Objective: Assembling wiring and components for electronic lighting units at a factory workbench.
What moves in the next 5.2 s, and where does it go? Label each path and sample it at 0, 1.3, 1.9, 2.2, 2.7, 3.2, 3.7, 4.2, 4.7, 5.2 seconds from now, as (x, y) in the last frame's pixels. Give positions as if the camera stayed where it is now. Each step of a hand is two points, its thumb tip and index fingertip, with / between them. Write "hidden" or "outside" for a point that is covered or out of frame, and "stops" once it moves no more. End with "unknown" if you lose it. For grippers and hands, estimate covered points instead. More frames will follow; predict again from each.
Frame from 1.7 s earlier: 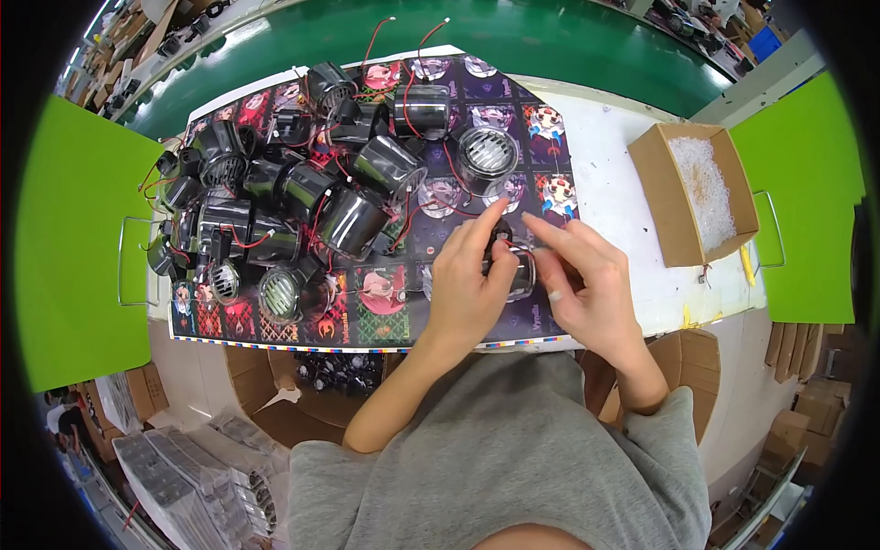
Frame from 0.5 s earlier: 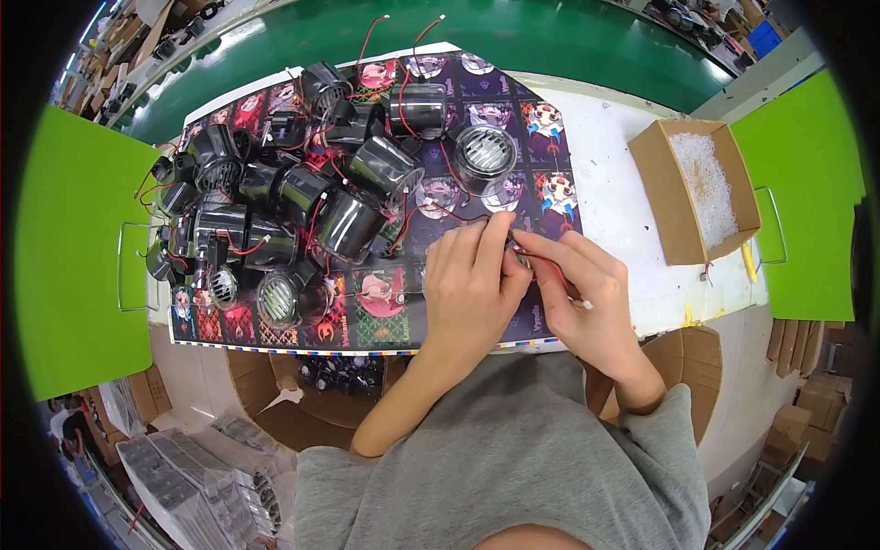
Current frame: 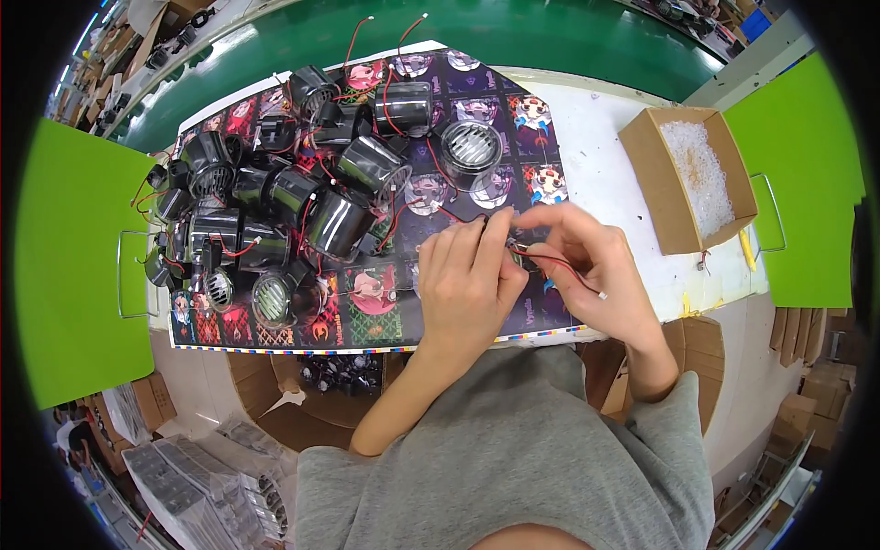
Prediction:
black cylindrical light unit with red wire: (514, 253) (485, 263) (493, 261) (488, 256) (483, 256) (484, 257) (499, 246) (506, 231) (535, 228) (538, 237)
small thin metal tool: hidden (574, 174) (559, 162) (556, 168) (568, 154) (547, 176) (572, 188) hidden hidden hidden
left hand: (503, 256)/(504, 213) (437, 215)/(406, 177) (512, 221)/(444, 143) (514, 226)/(454, 146) (511, 230)/(469, 178) (509, 230)/(477, 185) (517, 260)/(463, 173) (502, 241)/(492, 193) (511, 233)/(504, 177) (529, 229)/(526, 190)
right hand: (539, 259)/(527, 225) (574, 179)/(576, 173) (540, 180)/(535, 165) (542, 191)/(530, 177) (547, 181)/(532, 167) (545, 217)/(523, 198) (534, 215)/(534, 196) (520, 205)/(529, 186) (547, 194)/(562, 184) (540, 179)/(553, 168)

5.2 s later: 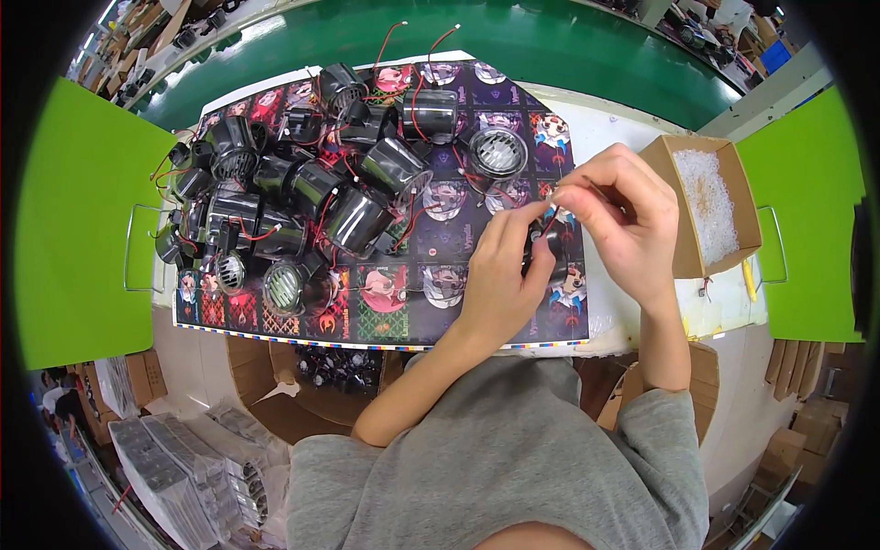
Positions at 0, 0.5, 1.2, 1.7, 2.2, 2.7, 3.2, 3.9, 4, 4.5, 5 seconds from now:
black cylindrical light unit with red wire: (549, 250) (531, 269) (532, 269) (524, 261) (515, 268) (515, 268) (516, 269) (515, 266) (509, 270) (497, 273) (502, 271)
small thin metal tool: hidden (591, 170) hidden hidden hidden hidden hidden (620, 228) (603, 228) (593, 222) (586, 218)
left hand: (541, 242)/(541, 204) (528, 248)/(530, 212) (529, 253)/(528, 209) (536, 251)/(534, 211) (525, 256)/(524, 219) (523, 257)/(526, 215) (525, 263)/(532, 221) (524, 261)/(529, 213) (510, 256)/(518, 218) (494, 234)/(506, 223) (504, 259)/(510, 211)
right hand: (557, 194)/(570, 185) (565, 178)/(566, 172) (569, 267)/(546, 232) (556, 276)/(545, 234) (544, 276)/(537, 241) (548, 283)/(538, 248) (547, 276)/(541, 242) (631, 247)/(621, 221) (614, 241)/(602, 221) (604, 229)/(594, 220) (598, 229)/(588, 218)

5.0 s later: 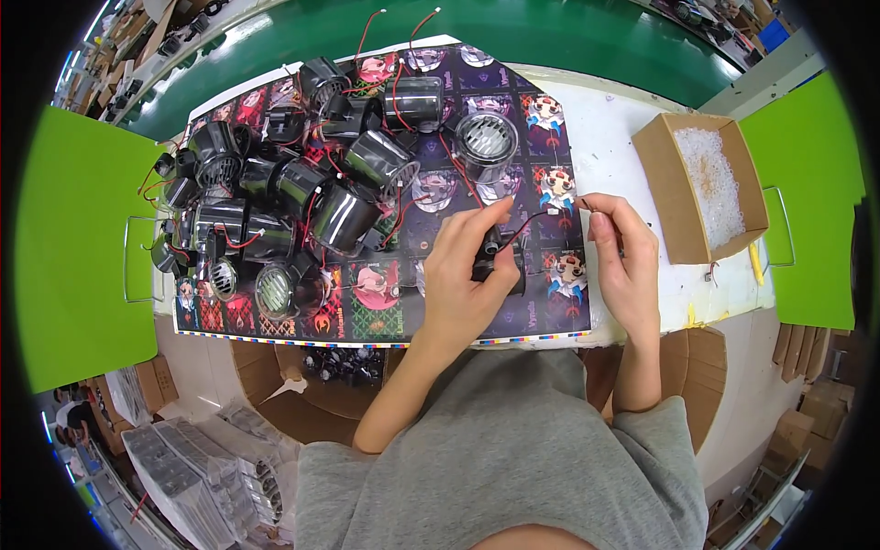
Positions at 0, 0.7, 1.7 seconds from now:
black cylindrical light unit with red wire: (498, 261) (504, 263) (651, 425)
small thin metal tool: (583, 203) (614, 189) hidden
left hand: (498, 250)/(502, 200) (501, 238)/(505, 187) (473, 193)/(455, 148)
right hand: (596, 214)/(585, 203) (620, 202)/(612, 190) (697, 440)/(696, 434)

